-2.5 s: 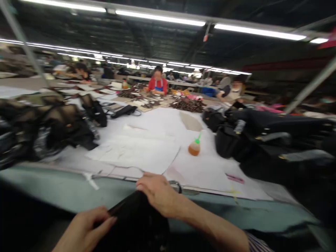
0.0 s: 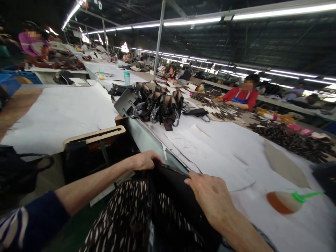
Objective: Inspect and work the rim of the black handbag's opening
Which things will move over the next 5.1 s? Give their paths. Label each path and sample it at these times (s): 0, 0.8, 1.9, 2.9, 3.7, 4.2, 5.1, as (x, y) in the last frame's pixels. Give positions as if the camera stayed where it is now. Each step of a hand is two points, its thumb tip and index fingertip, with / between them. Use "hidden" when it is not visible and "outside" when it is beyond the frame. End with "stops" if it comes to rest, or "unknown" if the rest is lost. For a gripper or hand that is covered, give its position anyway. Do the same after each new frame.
black handbag: (178, 210) (178, 214) (181, 218) (181, 216) (178, 214) (178, 218) (182, 221)
left hand: (151, 170)/(163, 169) (171, 180)/(180, 175) (173, 177)/(174, 179) (173, 184)/(178, 176) (162, 180)/(172, 178) (169, 178)/(170, 175) (172, 180)/(175, 180)
right hand: (191, 180)/(194, 186) (193, 185)/(198, 194) (194, 185)/(198, 194) (186, 181)/(192, 190) (192, 184)/(197, 196) (190, 183)/(193, 194) (184, 181)/(188, 189)

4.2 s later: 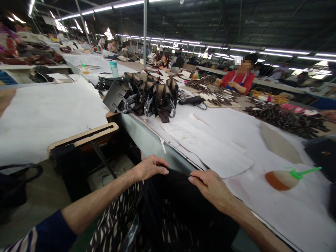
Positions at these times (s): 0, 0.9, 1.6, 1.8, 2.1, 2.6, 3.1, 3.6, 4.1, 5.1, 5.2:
black handbag: (181, 213) (185, 215) (187, 217) (189, 217) (188, 215) (186, 215) (187, 217) (184, 204) (172, 195) (183, 210) (185, 216)
left hand: (169, 173)/(170, 170) (172, 175)/(175, 175) (174, 175)/(177, 175) (174, 175)/(178, 170) (173, 174)/(179, 169) (169, 170)/(170, 177) (171, 170)/(172, 177) (161, 188)/(157, 165) (146, 177)/(154, 166) (163, 175)/(169, 166) (165, 180)/(170, 172)
right hand: (191, 176)/(195, 187) (185, 174)/(190, 182) (181, 173)/(187, 182) (180, 173)/(184, 179) (177, 172)/(178, 177) (177, 171)/(180, 178) (175, 172)/(174, 172) (173, 158)/(175, 164) (177, 158)/(182, 165) (202, 182)/(206, 193) (206, 187)/(209, 198)

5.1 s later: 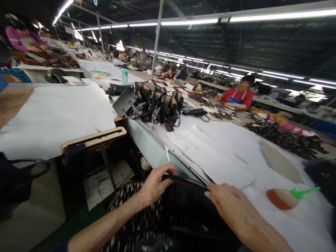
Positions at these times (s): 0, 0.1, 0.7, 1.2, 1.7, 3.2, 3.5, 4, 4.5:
black handbag: (189, 217) (191, 223) (193, 229) (195, 230) (194, 229) (193, 231) (192, 230) (192, 232) (194, 235)
left hand: (170, 181)/(176, 173) (171, 186)/(177, 178) (179, 190)/(186, 184) (180, 190)/(188, 185) (181, 190)/(188, 184) (183, 200)/(191, 195) (177, 190)/(187, 189) (180, 198)/(187, 198) (182, 209)/(187, 204)
right hand: (208, 190)/(211, 202) (211, 196)/(214, 207) (215, 198)/(217, 210) (214, 199)/(216, 209) (214, 199)/(216, 209) (212, 198)/(212, 206) (213, 199)/(213, 207) (212, 198)/(212, 206) (210, 197)/(210, 204)

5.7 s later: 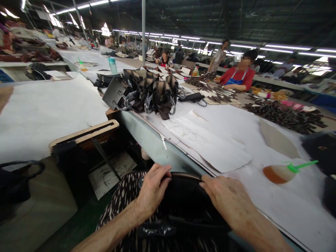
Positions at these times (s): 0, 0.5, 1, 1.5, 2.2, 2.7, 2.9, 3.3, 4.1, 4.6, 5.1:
black handbag: (184, 213) (185, 213) (186, 217) (188, 220) (187, 218) (186, 213) (187, 212) (187, 212) (190, 216) (189, 216) (189, 212)
left hand: (167, 178)/(173, 170) (174, 178)/(182, 177) (185, 183)/(180, 188) (184, 185)/(178, 192) (180, 194)/(178, 184) (170, 185)/(175, 180) (170, 181)/(175, 179) (169, 178)/(174, 181) (172, 179)/(178, 180) (173, 181)/(177, 181) (172, 181)/(175, 181)
right hand: (204, 182)/(207, 189) (205, 179)/(208, 190) (203, 180)/(206, 188) (203, 179)/(204, 191) (202, 181)/(204, 192) (199, 177)/(208, 189) (199, 177)/(207, 189) (198, 178)/(206, 191) (182, 179)/(191, 188) (180, 181)/(189, 188) (177, 175)/(179, 184)

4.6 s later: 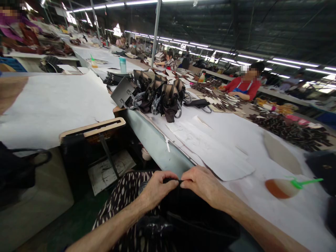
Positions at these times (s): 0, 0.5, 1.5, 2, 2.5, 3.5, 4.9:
black handbag: (193, 218) (193, 216) (194, 218) (193, 219) (196, 218) (192, 217) (178, 192)
left hand: (178, 183)/(182, 184) (177, 183)/(180, 183) (178, 183)/(181, 183) (182, 183)/(182, 184) (183, 180)/(184, 190) (165, 186)/(169, 179) (173, 163)/(164, 176)
right hand: (185, 184)/(195, 191) (183, 178)/(184, 186) (184, 179)/(188, 187) (184, 179)/(192, 186) unknown

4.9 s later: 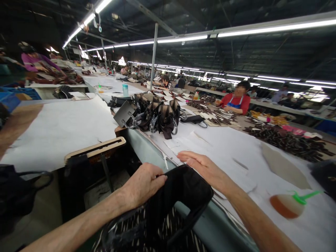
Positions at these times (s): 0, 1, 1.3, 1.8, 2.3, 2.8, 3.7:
black handbag: (171, 206) (163, 215) (161, 215) (160, 209) (165, 212) (172, 209) (164, 212)
left hand: (165, 178)/(158, 192) (162, 192)/(163, 190) (169, 180)/(165, 183) (161, 173)/(159, 184) (157, 176)/(161, 170) (166, 173)/(161, 176) (163, 169)/(158, 179)
right hand: (186, 163)/(178, 160) (175, 171)/(178, 180) (170, 170)/(172, 178) (183, 188)/(188, 163) (182, 173)/(178, 177) (180, 167)/(183, 175) (172, 163)/(173, 173)

